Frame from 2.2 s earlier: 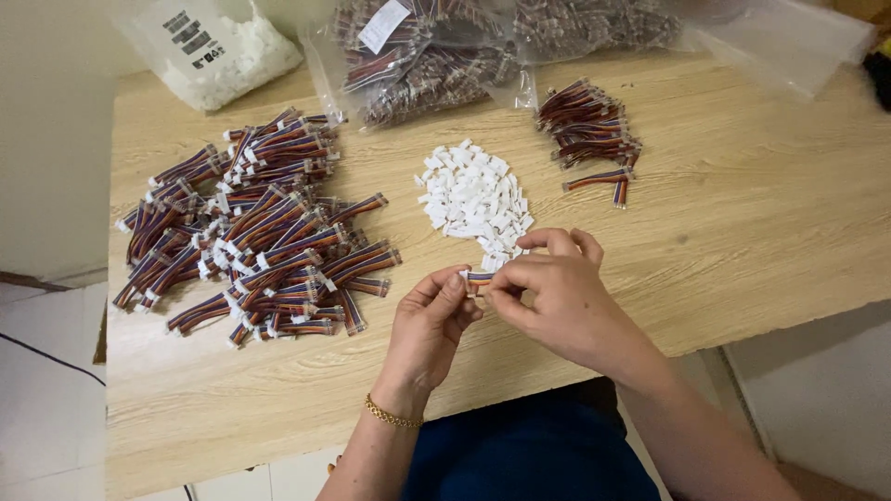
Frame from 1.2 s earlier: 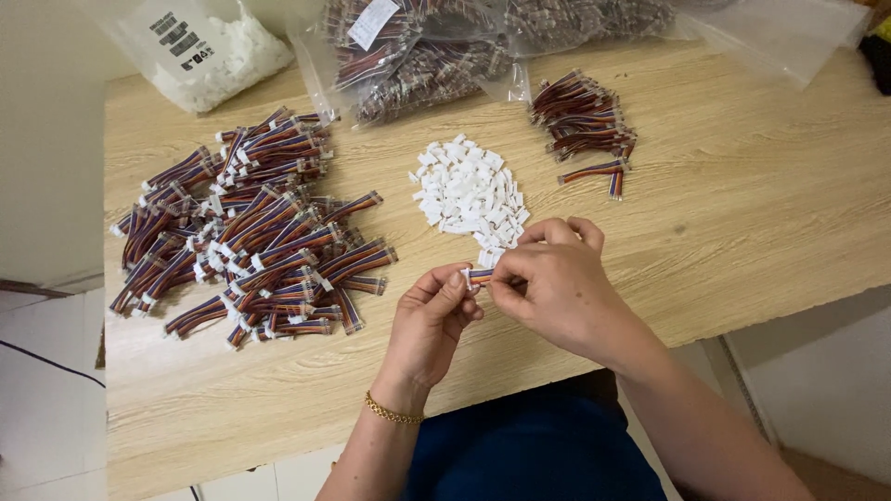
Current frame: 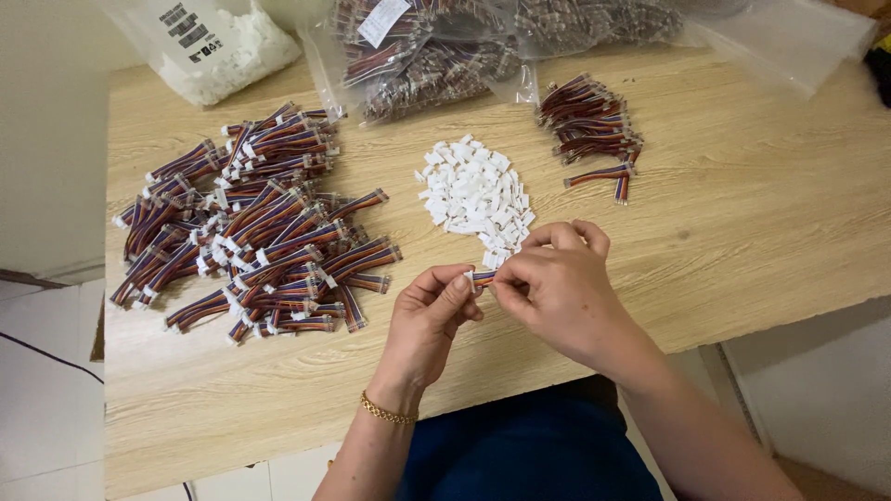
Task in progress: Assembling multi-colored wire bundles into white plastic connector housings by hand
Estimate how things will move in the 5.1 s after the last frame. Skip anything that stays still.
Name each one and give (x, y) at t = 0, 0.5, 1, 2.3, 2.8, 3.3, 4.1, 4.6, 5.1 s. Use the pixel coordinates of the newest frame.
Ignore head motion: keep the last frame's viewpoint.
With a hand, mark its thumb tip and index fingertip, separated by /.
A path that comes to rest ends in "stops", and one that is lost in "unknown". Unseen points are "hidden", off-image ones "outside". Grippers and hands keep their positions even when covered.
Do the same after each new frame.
multi-colored wire bundle: (597, 174) (597, 174) (597, 174) hidden (598, 175) (565, 195) (507, 290) stops
left hand: (464, 278)/(472, 268) (464, 276)/(472, 267) (466, 273)/(470, 264) (263, 222)/(254, 213) (210, 224)/(192, 216) (503, 239)/(495, 199) (508, 272)/(519, 266) (518, 284)/(521, 280) (516, 274)/(521, 271)
right hand: (496, 287)/(503, 294) (496, 286)/(500, 294) (494, 283)/(499, 288) (565, 189)/(558, 175) (608, 172)/(623, 166) (596, 182)/(592, 172) (521, 256)/(517, 246) stops

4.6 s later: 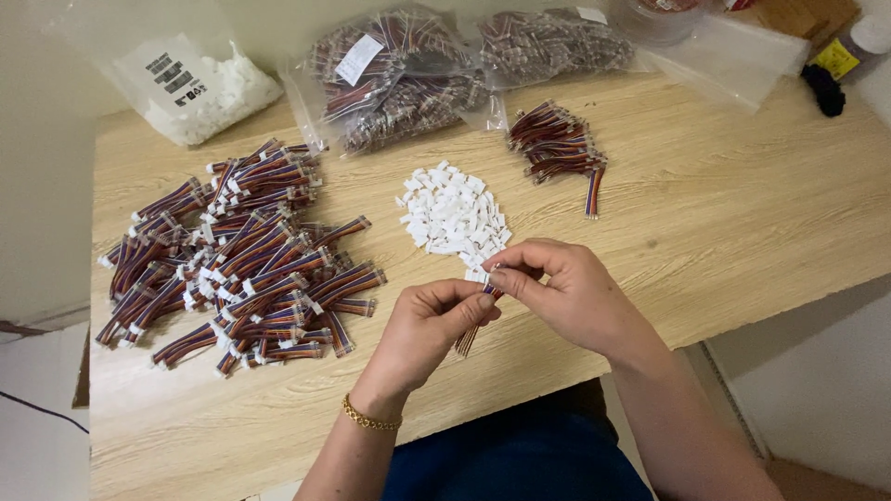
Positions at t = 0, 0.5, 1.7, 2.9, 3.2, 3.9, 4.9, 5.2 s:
multi-colored wire bundle: (482, 305) (486, 308) (505, 277) (494, 298) (492, 300) (495, 303) (499, 289) (491, 297)
left hand: (494, 299)/(497, 295) (492, 290)/(497, 287) (462, 290)/(465, 288) (500, 295)/(507, 293) (500, 300)/(505, 298) (499, 303)/(506, 304) (479, 302)/(485, 303) (482, 304)/(485, 302)
right hand: (493, 274)/(486, 269) (496, 269)/(487, 266) (513, 247)/(510, 246) (497, 262)/(494, 259) (497, 269)/(490, 272) (502, 279)/(494, 280) (517, 280)/(517, 269) (495, 290)/(503, 291)

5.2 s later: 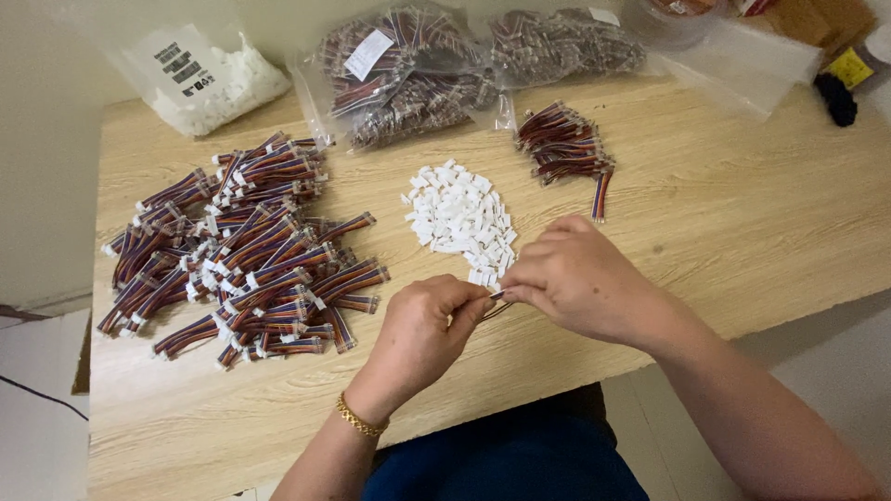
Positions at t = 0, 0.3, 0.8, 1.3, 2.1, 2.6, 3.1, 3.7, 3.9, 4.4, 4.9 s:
multi-colored wire bundle: (497, 298) (492, 292) (493, 295) (494, 279) (497, 295) (495, 298) (490, 321) (496, 316) (495, 315) (496, 328) (570, 289)
left hand: (487, 304)/(489, 302) (477, 297)/(481, 296) (481, 294)/(485, 291) (481, 275)/(480, 263) (487, 290)/(489, 275) (482, 292)/(484, 281) (476, 313)/(479, 307) (486, 305)/(484, 299) (486, 307)/(484, 301) (477, 315)/(482, 315) (528, 260)/(520, 248)
right hand: (501, 290)/(508, 291) (500, 286)/(510, 291) (497, 289)/(505, 295) (492, 283)/(489, 289) (490, 296)/(488, 301) (488, 302)/(482, 305) (484, 323)/(471, 315) (490, 311)/(491, 321) (488, 313)/(490, 321) (493, 329)/(492, 333) (563, 286)/(560, 294)

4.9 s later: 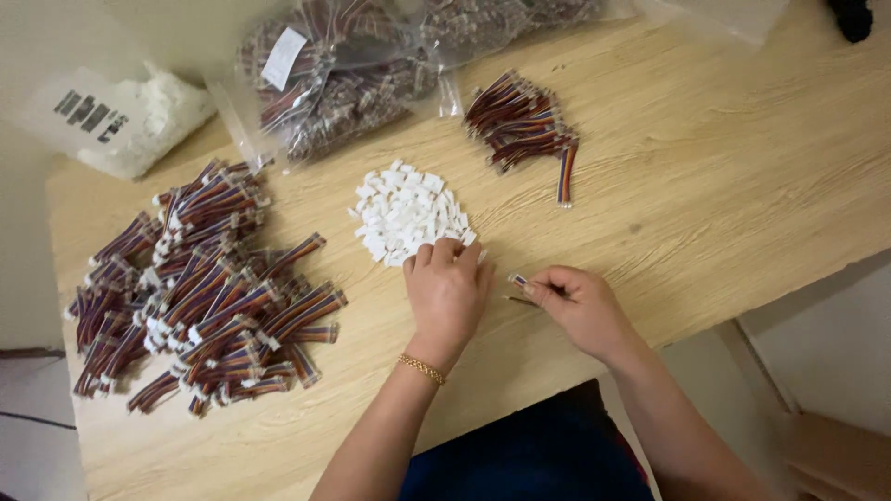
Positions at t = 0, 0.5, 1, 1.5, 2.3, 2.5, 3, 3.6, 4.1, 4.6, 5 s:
multi-colored wire bundle: (536, 291) (547, 280) (474, 348) (424, 394) (441, 368) (439, 370) (441, 365) stops
white plastic connector housing: hidden hidden hidden (395, 372) (409, 357) (408, 360) (414, 355) (416, 352) stops
left hand: (487, 266)/(477, 253) (485, 256)/(478, 249) (422, 338)/(425, 316) (381, 380)/(397, 346) (396, 364)/(410, 334) (394, 365)/(409, 336) (403, 363)/(413, 336) (407, 361)/(414, 332) (406, 360)/(416, 332) (406, 360)/(413, 333) (413, 359)/(418, 334)
right hand: (528, 289)/(526, 297) (537, 281)/(537, 290) (459, 347)/(463, 357) (418, 396)/(427, 402) (432, 373)/(441, 381) (429, 377)/(435, 384) (431, 373)/(439, 382) (432, 371)/(443, 379) (438, 370)/(447, 373) (432, 369)/(445, 376) (439, 370)/(450, 380)

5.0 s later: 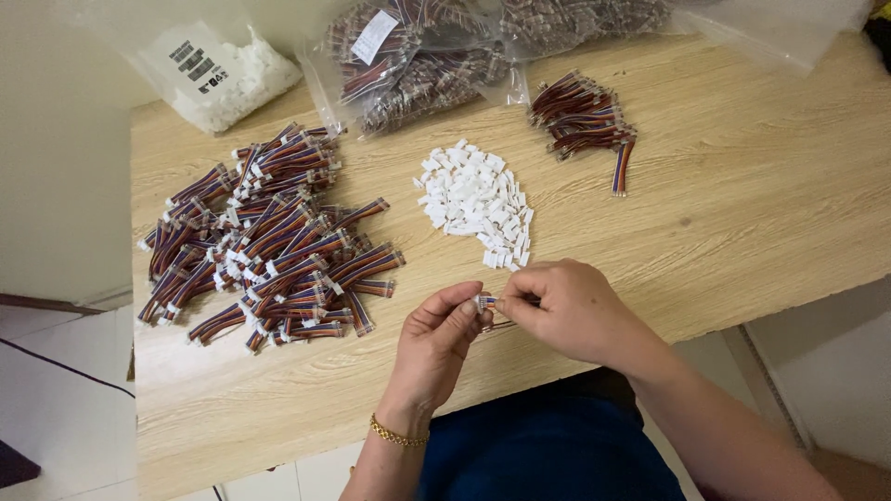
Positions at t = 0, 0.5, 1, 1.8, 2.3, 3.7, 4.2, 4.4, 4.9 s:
multi-colored wire bundle: (508, 308) (507, 305) (509, 305) (509, 301) (505, 300) (501, 257) (491, 266) (489, 269) (478, 260)
white plastic connector housing: (479, 302) (479, 298) (483, 301) (481, 296) (479, 295) (464, 246) (454, 256) (451, 258) (432, 246)
left hand: (472, 307)/(476, 286) (473, 304)/(478, 285) (478, 305)/(483, 285) (478, 302)/(482, 284) (474, 300)/(481, 287) (454, 268)/(467, 263) (467, 273)/(472, 274) (479, 278)/(483, 283) (491, 282)/(491, 278)
right hand: (507, 306)/(516, 317) (505, 303)/(517, 309) (507, 300)/(518, 313) (505, 299)/(520, 310) (502, 297)/(512, 306) (519, 263)/(520, 276) (506, 273)/(504, 281) (501, 280)/(499, 285) (507, 274)/(503, 281)

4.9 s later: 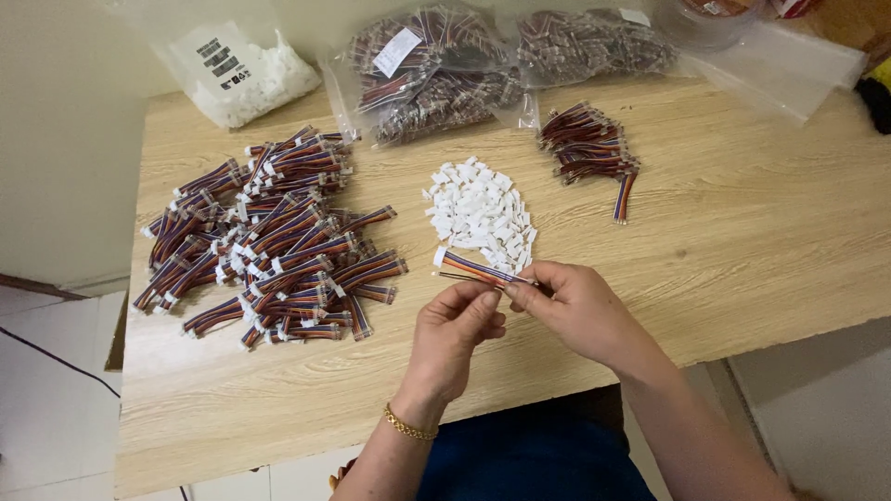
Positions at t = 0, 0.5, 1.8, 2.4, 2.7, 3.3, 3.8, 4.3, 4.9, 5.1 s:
multi-colored wire bundle: (483, 273) (481, 268) (492, 279) (497, 287) (501, 290) (501, 291) (499, 299) (489, 297) stops
white plastic connector housing: (440, 256) (439, 247) (446, 263) (467, 274) (473, 284) (476, 280) (475, 291) (468, 295) stops
left hand: (495, 296)/(494, 292) (492, 291)/(496, 293) (453, 279)/(452, 287) (478, 287)/(479, 293) (482, 298)/(486, 305) (474, 293)/(480, 301) (471, 287)/(477, 280) (459, 288)/(471, 283) stops
right hand: (512, 289)/(507, 295) (509, 280)/(504, 299) (514, 304)/(518, 308) (493, 290)/(497, 296) (500, 298)/(513, 307) (497, 300)/(506, 307) (495, 309)/(502, 315) (488, 319)/(498, 325) (497, 310)/(505, 317) (499, 310)/(503, 316)

